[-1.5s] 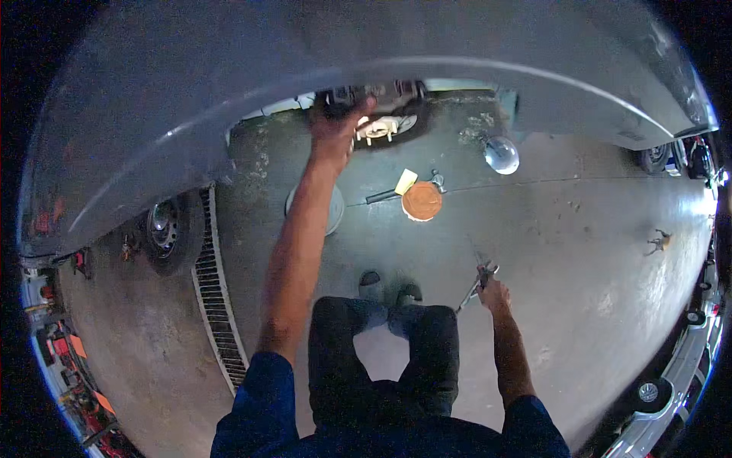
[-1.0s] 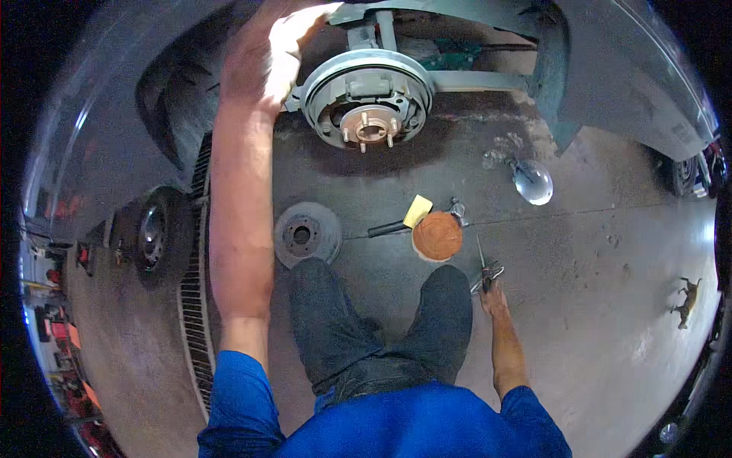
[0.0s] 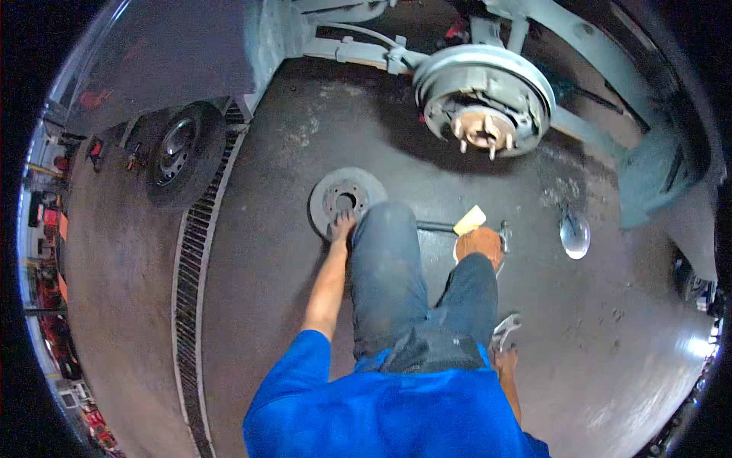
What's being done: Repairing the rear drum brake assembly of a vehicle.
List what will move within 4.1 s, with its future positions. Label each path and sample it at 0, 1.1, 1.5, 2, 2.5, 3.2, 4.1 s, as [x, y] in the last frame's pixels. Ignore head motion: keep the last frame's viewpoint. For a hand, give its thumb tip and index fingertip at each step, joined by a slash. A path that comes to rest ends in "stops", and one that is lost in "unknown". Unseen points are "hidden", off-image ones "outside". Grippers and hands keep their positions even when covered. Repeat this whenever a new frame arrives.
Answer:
gray metal brake drum: [348, 202] [337, 210] [346, 208] [348, 203] [351, 205] [353, 201] [326, 204]
silver locking pliers: [504, 332] hidden hidden hidden hidden hidden [484, 332]
left hand: [320, 215]/[317, 205] [344, 201]/[324, 182] [356, 199]/[336, 178] [359, 204]/[343, 181] [364, 209]/[349, 181] [368, 205]/[349, 177] [329, 186]/[326, 189]
right hand: [482, 336]/[499, 327] [366, 268]/[354, 246] [357, 261]/[347, 233] [361, 266]/[351, 236] [342, 274]/[335, 240] [373, 243]/[366, 221] [486, 306]/[504, 305]

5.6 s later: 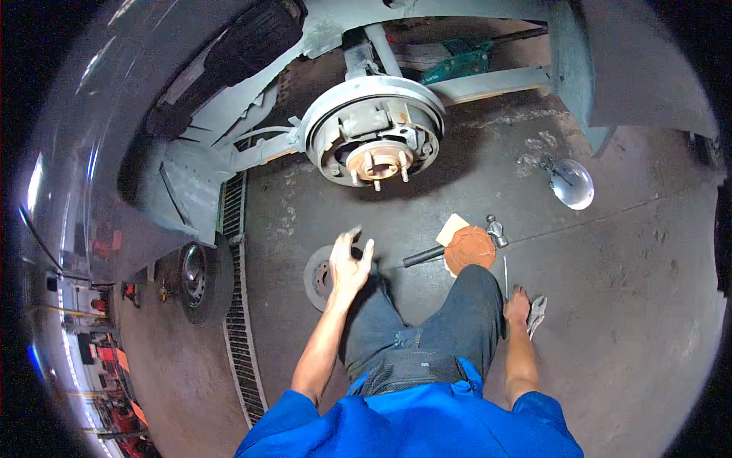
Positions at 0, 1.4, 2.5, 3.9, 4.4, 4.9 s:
long gray-handled screwdriver: [507, 286] [429, 210] [414, 160] [426, 182] [424, 185] [411, 192]
left hand: [368, 241]/[356, 226] [391, 148]/[385, 138] [387, 153]/[377, 140] [380, 148]/[377, 136] stops
right hand: [506, 299]/[515, 288] [454, 260]/[485, 236] [429, 192]/[436, 158] [403, 172]/[405, 160] [400, 169]/[404, 160] [390, 167]/[393, 156]

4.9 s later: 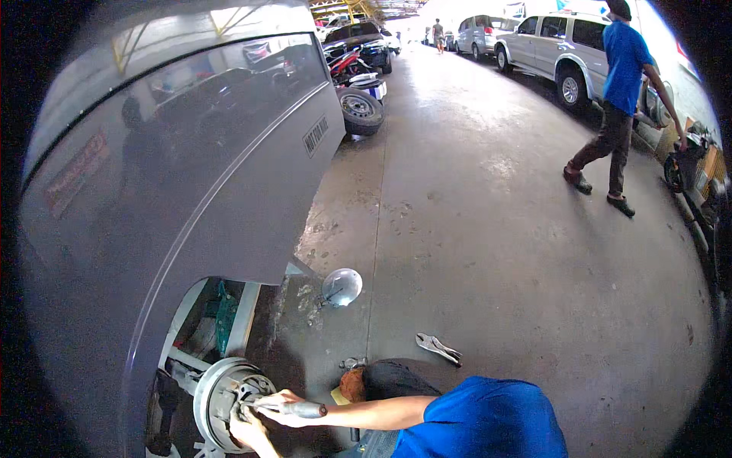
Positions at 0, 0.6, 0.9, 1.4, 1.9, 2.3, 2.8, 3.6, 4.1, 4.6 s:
long gray-handled screwdriver: [284, 408] [284, 408] [287, 412] [293, 421] [297, 419] [298, 418] [308, 403] [302, 409] [309, 410] [293, 417]
right hand: [261, 410]/[256, 404] [262, 411]/[255, 404] [267, 415]/[257, 405] [272, 420]/[257, 408] [273, 421]/[260, 407] [270, 416]/[262, 408] [271, 407]/[267, 404] [268, 407]/[263, 402] [268, 412]/[270, 412] [269, 415]/[258, 405]

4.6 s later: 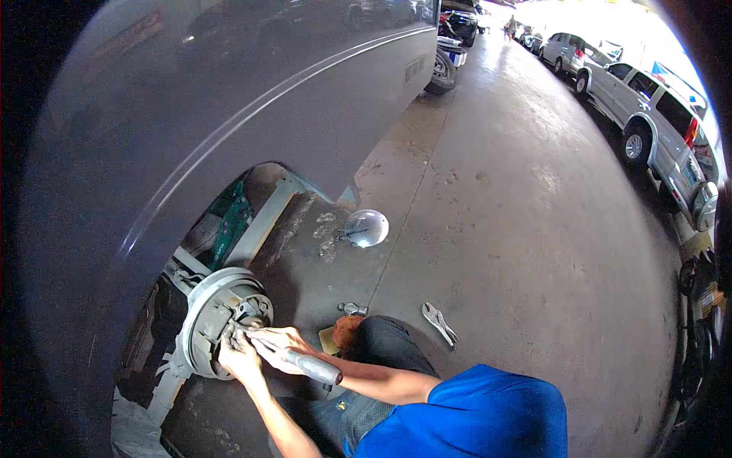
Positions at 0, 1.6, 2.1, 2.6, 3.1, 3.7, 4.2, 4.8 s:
long gray-handled screwdriver: [287, 355] [287, 346] [284, 346] [292, 363] [307, 349] [304, 347] [308, 343] [293, 347]

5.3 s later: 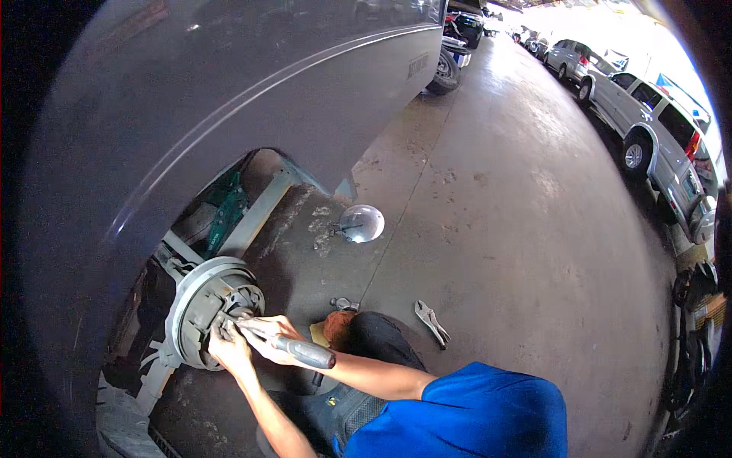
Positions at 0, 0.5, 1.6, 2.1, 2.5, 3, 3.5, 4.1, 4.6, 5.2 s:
long gray-handled screwdriver: [280, 342] [275, 347] [294, 349] [297, 332] [291, 338] [287, 342] [297, 337] [283, 330] [270, 340] [269, 339]
right hand: [248, 335]/[240, 323] [250, 342]/[240, 328] [250, 331]/[246, 323] [252, 325]/[248, 318] [249, 326]/[246, 318] [250, 332]/[245, 324] [253, 325]/[250, 320] [246, 323]/[241, 317] [241, 344]/[231, 334] [247, 333]/[236, 321]

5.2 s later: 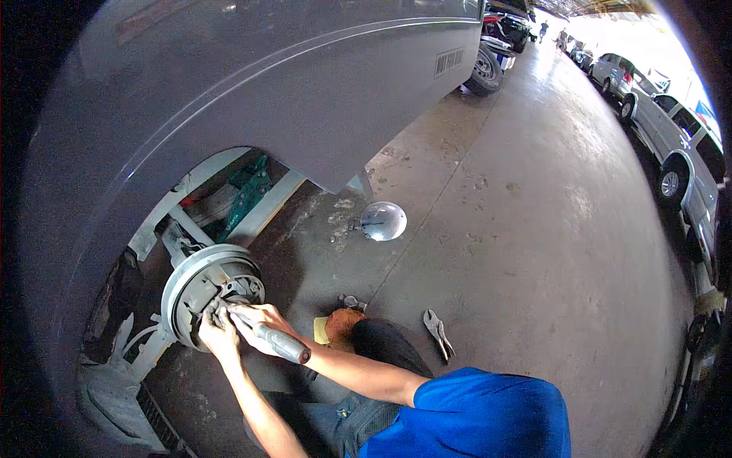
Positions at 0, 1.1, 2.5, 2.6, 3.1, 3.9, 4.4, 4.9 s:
long gray-handled screwdriver: [261, 331] [256, 329] [282, 334] [281, 329] [276, 333] [288, 331] [286, 328] [289, 325]

